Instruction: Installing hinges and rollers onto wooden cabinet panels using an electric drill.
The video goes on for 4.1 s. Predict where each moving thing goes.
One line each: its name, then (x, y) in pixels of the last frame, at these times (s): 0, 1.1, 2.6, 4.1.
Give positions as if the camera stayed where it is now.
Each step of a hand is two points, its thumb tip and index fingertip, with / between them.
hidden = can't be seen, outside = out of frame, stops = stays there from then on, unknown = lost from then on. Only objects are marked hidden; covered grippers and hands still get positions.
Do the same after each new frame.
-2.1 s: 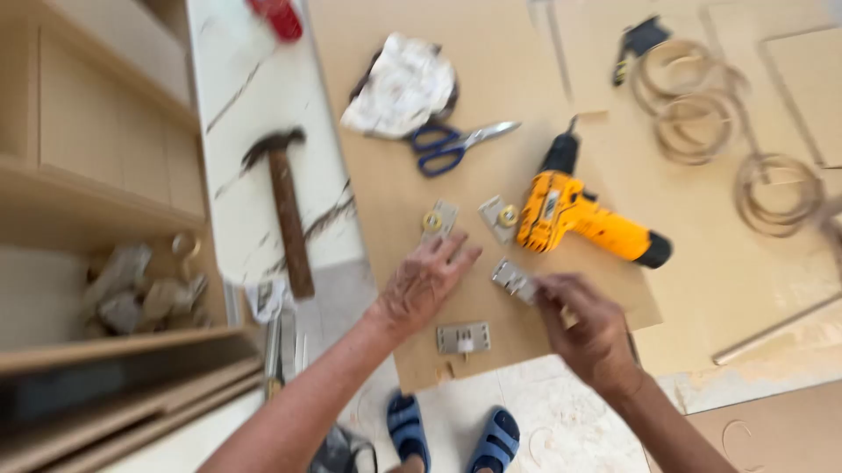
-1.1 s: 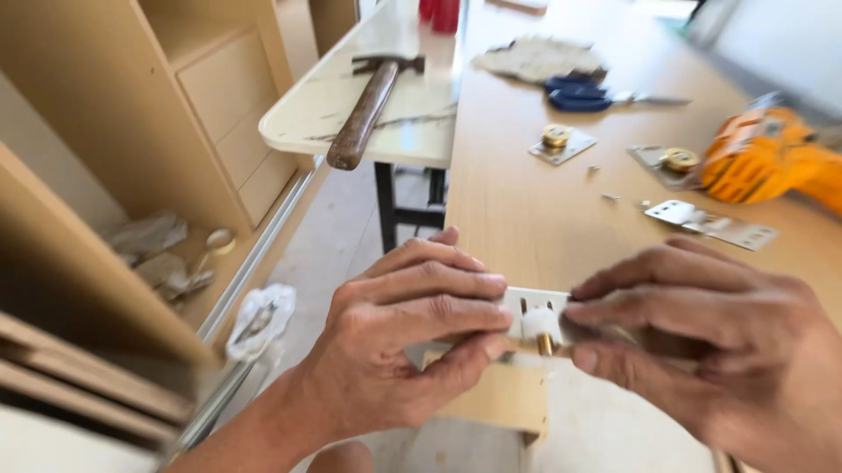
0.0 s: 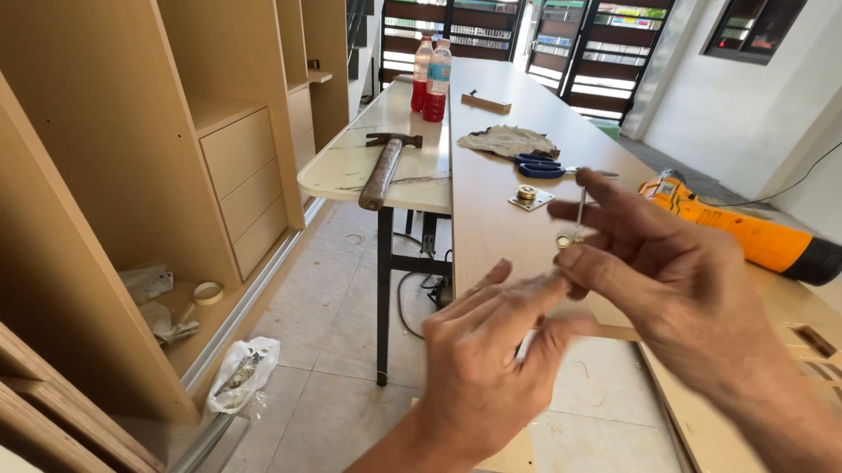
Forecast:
metal guide bracket with pin: (574, 226) (520, 305) (525, 304) (529, 306)
left hand: (567, 293)/(547, 288) (501, 319)/(500, 306) stops
right hand: (574, 255)/(584, 184) (543, 333)/(524, 312) (548, 327)/(527, 307) (545, 328)/(524, 301)

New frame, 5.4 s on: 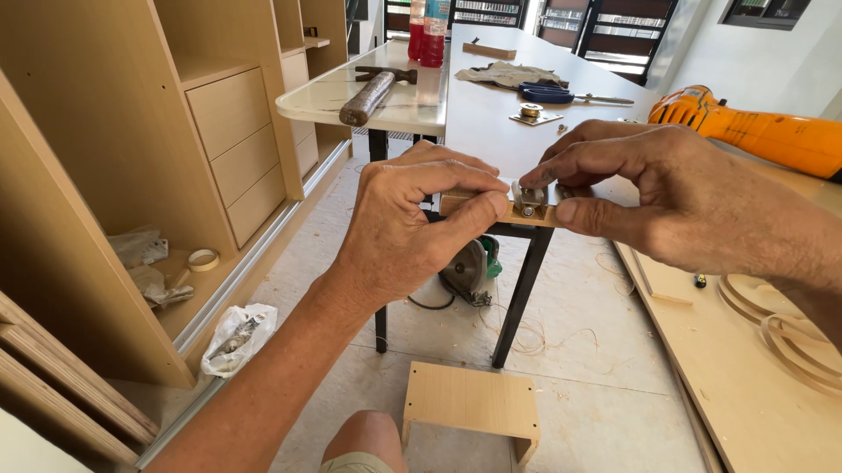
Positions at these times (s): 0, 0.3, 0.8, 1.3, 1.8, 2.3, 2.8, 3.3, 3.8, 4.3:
metal guide bracket with pin: (530, 198) (529, 199) (533, 203) (531, 208) (532, 205) (534, 195) (538, 176) (546, 164) (553, 150) (558, 107)
left hand: (501, 207)/(501, 197) (499, 204)/(499, 194) (502, 204)/(502, 195) (499, 208)/(502, 200) (501, 213)/(502, 200) (504, 204)/(500, 184) (508, 193)/(508, 160) (513, 185)/(518, 155) (520, 153)/(525, 135) (522, 108)/(530, 95)
right hand: (557, 221)/(537, 199) (558, 222)/(540, 204) (565, 221)/(538, 199) (561, 224)/(543, 196) (558, 222)/(537, 186) (571, 232)/(558, 208) (582, 205)/(566, 169) (586, 187)/(578, 155) (588, 189)/(572, 160) (603, 141)/(583, 109)

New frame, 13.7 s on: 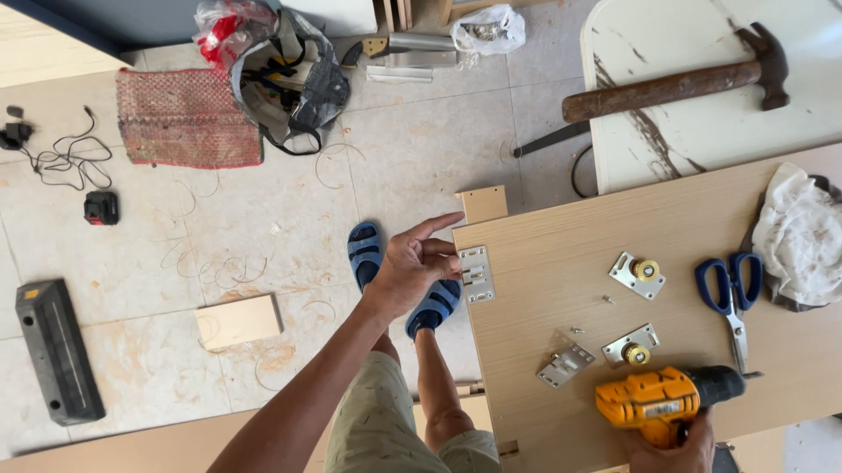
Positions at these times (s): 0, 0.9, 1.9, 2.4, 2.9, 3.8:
orange cordless drill: hidden (656, 395) (656, 395) (656, 395) (656, 395) (661, 413)
left hand: (461, 264)/(465, 221) (458, 257)/(460, 247) (610, 408)/(605, 391) unknown

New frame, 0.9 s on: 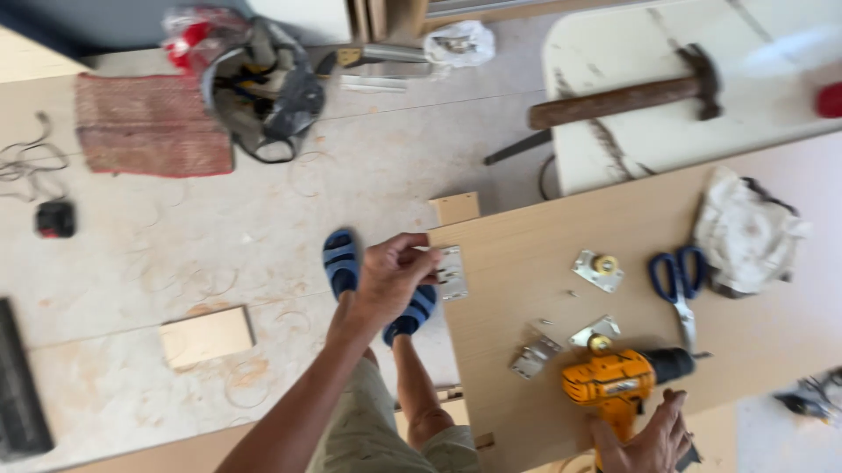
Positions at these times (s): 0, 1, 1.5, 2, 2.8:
left hand: (439, 254)/(441, 245) (582, 389)/(578, 375) unknown

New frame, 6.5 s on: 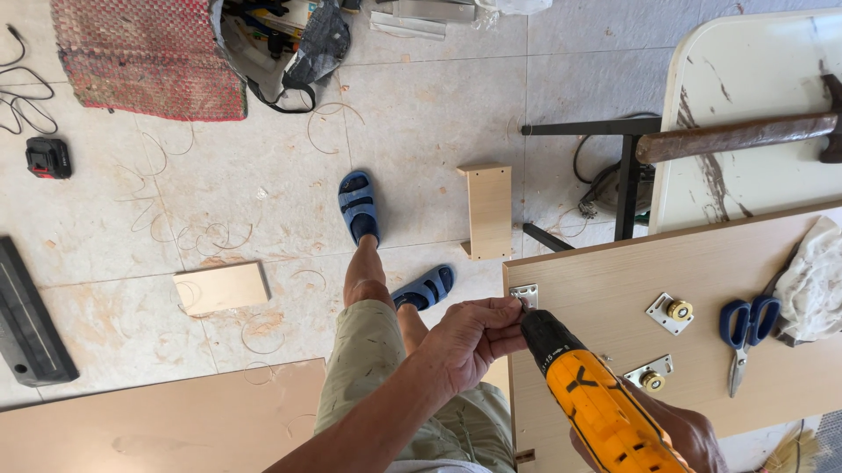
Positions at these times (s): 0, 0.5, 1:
left hand: (513, 304)/(524, 306) (514, 301)/(524, 304) (525, 313)/(507, 278)

